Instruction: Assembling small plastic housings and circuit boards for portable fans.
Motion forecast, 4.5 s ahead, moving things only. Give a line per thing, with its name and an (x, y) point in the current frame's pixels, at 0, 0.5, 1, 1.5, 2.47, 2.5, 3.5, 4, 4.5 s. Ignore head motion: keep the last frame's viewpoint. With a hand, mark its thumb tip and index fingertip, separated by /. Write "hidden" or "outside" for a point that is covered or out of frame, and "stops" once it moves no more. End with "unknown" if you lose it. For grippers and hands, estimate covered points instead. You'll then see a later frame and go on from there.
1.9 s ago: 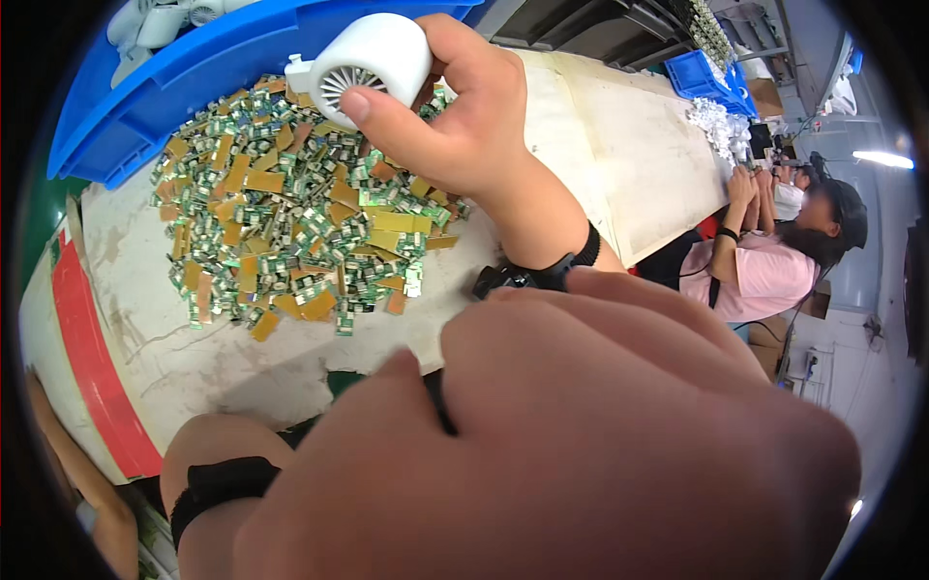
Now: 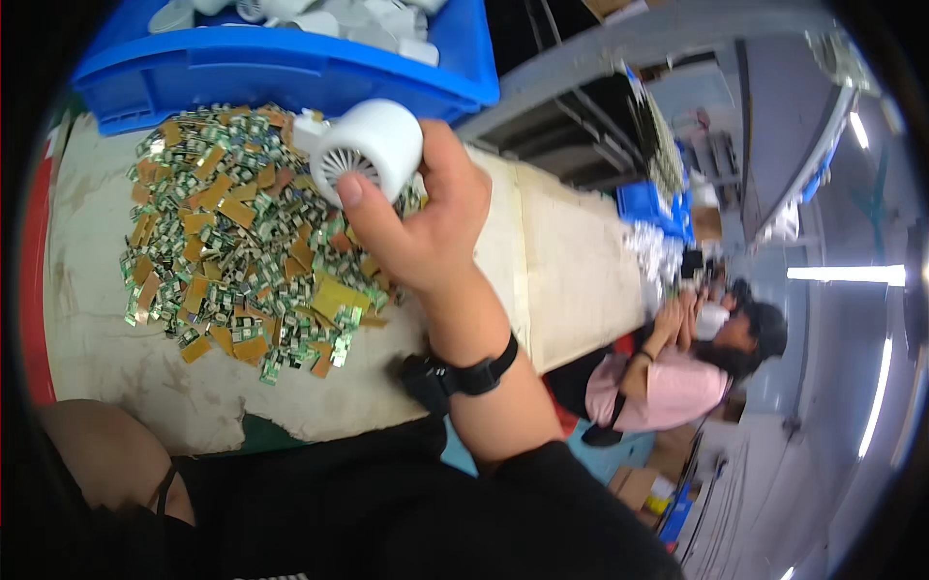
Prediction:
white plastic fan housing: (366, 152) (380, 156) (441, 121) (288, 110) (276, 128) (278, 131) (304, 169) stops
small green circuit board: hidden hidden hidden hidden hidden hidden (350, 167) (356, 170) (369, 161)
right hand: (327, 189)/(369, 140) (343, 185)/(385, 141) (401, 143)/(455, 104) (329, 198)/(359, 128) (357, 166)/(364, 171) (361, 162)/(367, 168) (355, 165)/(353, 165) (369, 164)/(371, 162) (387, 153)/(374, 153)

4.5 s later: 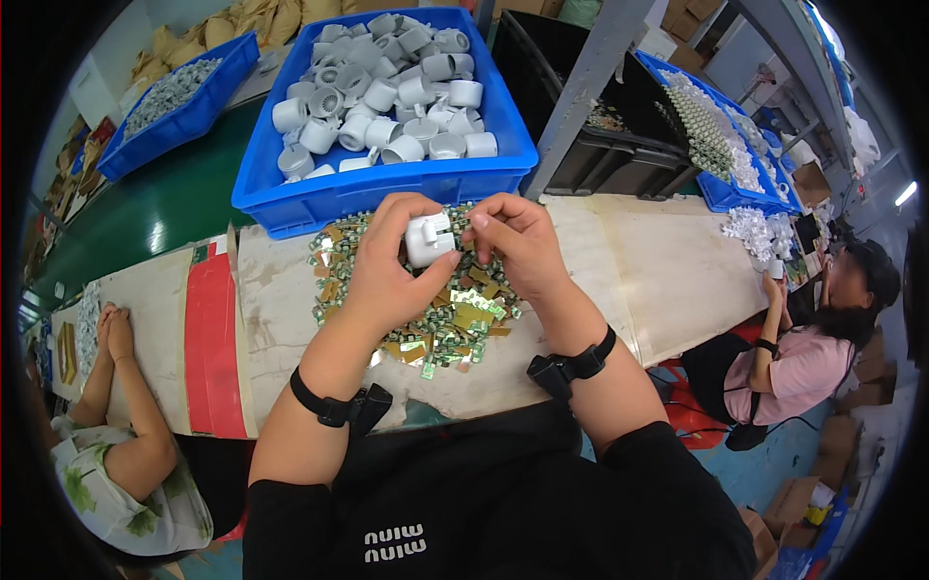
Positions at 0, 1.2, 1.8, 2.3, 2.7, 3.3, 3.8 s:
white plastic fan housing: (430, 239) (413, 231) (418, 232) (409, 230) (441, 235) (410, 278) (431, 292)
white fan motor insert with wires: hidden (689, 281) (591, 206) (434, 220) (451, 237) hidden hidden
small green circuit board: (466, 225) hidden (579, 231) (544, 253) (510, 275) (448, 315) (468, 228)
left hand: (453, 257)/(438, 214) (421, 241)/(412, 200) (447, 237)/(439, 202) (443, 239)/(424, 200) (448, 255)/(443, 188) (403, 256)/(425, 234) (435, 241)/(448, 241)
right hand: (475, 217)/(468, 219) (610, 241)/(618, 235) (588, 232)/(586, 226) (448, 292)/(450, 281) (451, 318)/(451, 302) (454, 305)/(450, 303) (480, 226)/(484, 224)

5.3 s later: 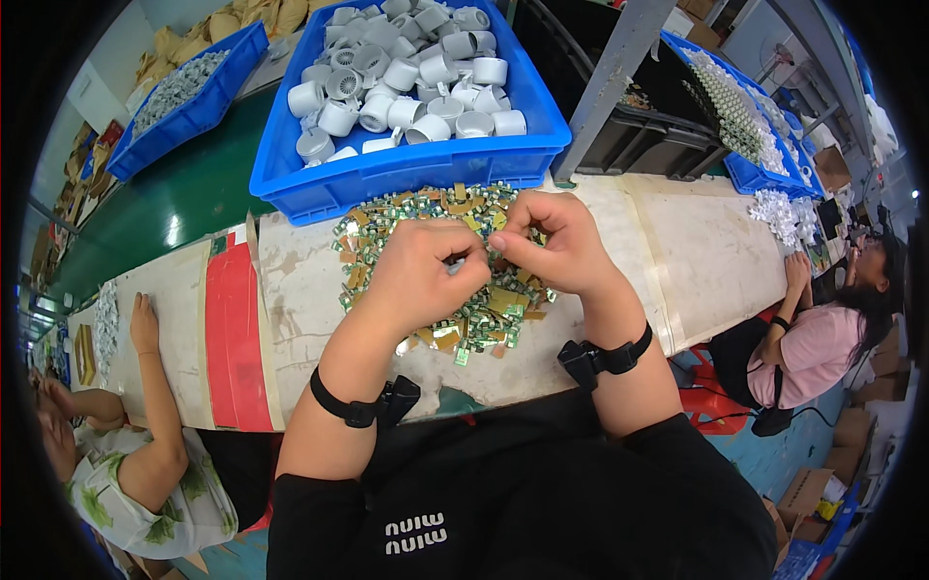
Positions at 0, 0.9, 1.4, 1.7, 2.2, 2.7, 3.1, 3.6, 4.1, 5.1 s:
white plastic fan housing: (456, 267) hidden hidden (223, 330) (174, 329) stops
white plastic fan housing: hidden hidden hidden hidden hidden hidden hidden (418, 175) (460, 208) (484, 195)
small green circuit board: (489, 246) (472, 217) hidden hidden hidden hidden hidden hidden hidden hidden
left hand: (475, 259)/(471, 264) (450, 231)/(448, 229) (263, 306)/(238, 280) (294, 339)/(246, 298) (233, 266)/(218, 238) (347, 109)/(354, 86) (333, 123)/(332, 109) (394, 188)/(395, 129) (427, 187)/(440, 176) (483, 212)/(460, 179)
right hand: (490, 244)/(512, 245) (483, 219)/(497, 226) (469, 240)/(504, 252) (468, 237)/(496, 251) (570, 321)/(541, 262) unknown

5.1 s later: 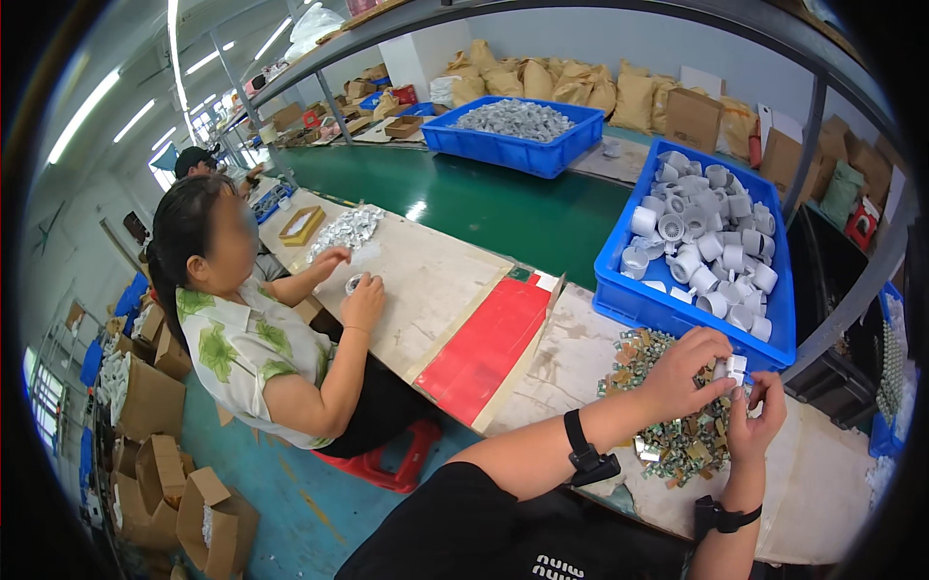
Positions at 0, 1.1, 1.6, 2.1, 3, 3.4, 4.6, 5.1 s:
white plastic fan housing: (730, 373) (747, 372) (752, 378) (745, 370) (750, 384) (740, 361) (725, 368) (729, 364)
left hand: (726, 384)/(727, 355) (715, 386)/(719, 364) (718, 398)/(723, 372) (717, 379)/(725, 349) (717, 398)/(722, 376) (711, 371)/(718, 346) (716, 378)/(723, 336) (718, 388)/(732, 325)
right hand: (737, 389)/(747, 382) (726, 382)/(774, 352) (736, 390)/(770, 363) (736, 384)/(761, 359) (740, 386)/(767, 361) (725, 381)/(762, 346) (732, 389)/(756, 347) (725, 383)/(751, 345)

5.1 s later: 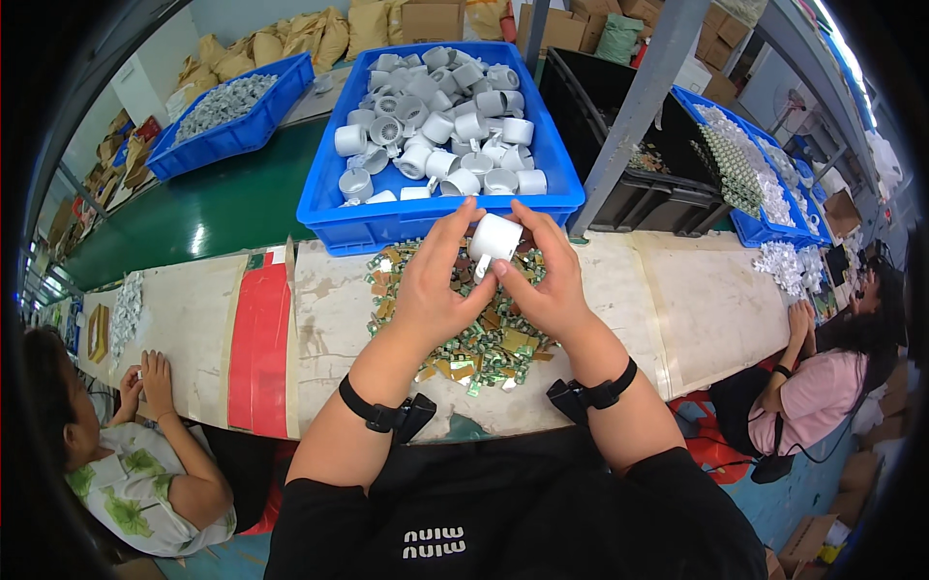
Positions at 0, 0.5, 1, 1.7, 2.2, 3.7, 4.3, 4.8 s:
white plastic fan housing: (495, 239) (503, 241) (501, 249) (496, 258) (470, 247) (486, 243) (492, 259) (495, 260)
left hand: (497, 270)/(472, 198) (492, 274)/(485, 234) (467, 245)/(477, 243) (501, 291)/(499, 229) (476, 260)/(455, 215) (482, 274)/(482, 218) (465, 247)/(457, 217) (469, 253)/(450, 220)
right hand: (502, 261)/(513, 207) (510, 268)/(520, 215) (510, 278)/(515, 228) (499, 270)/(517, 221) (495, 272)/(506, 230) (493, 274)/(505, 211) (492, 281)/(506, 235) (494, 276)/(508, 229)

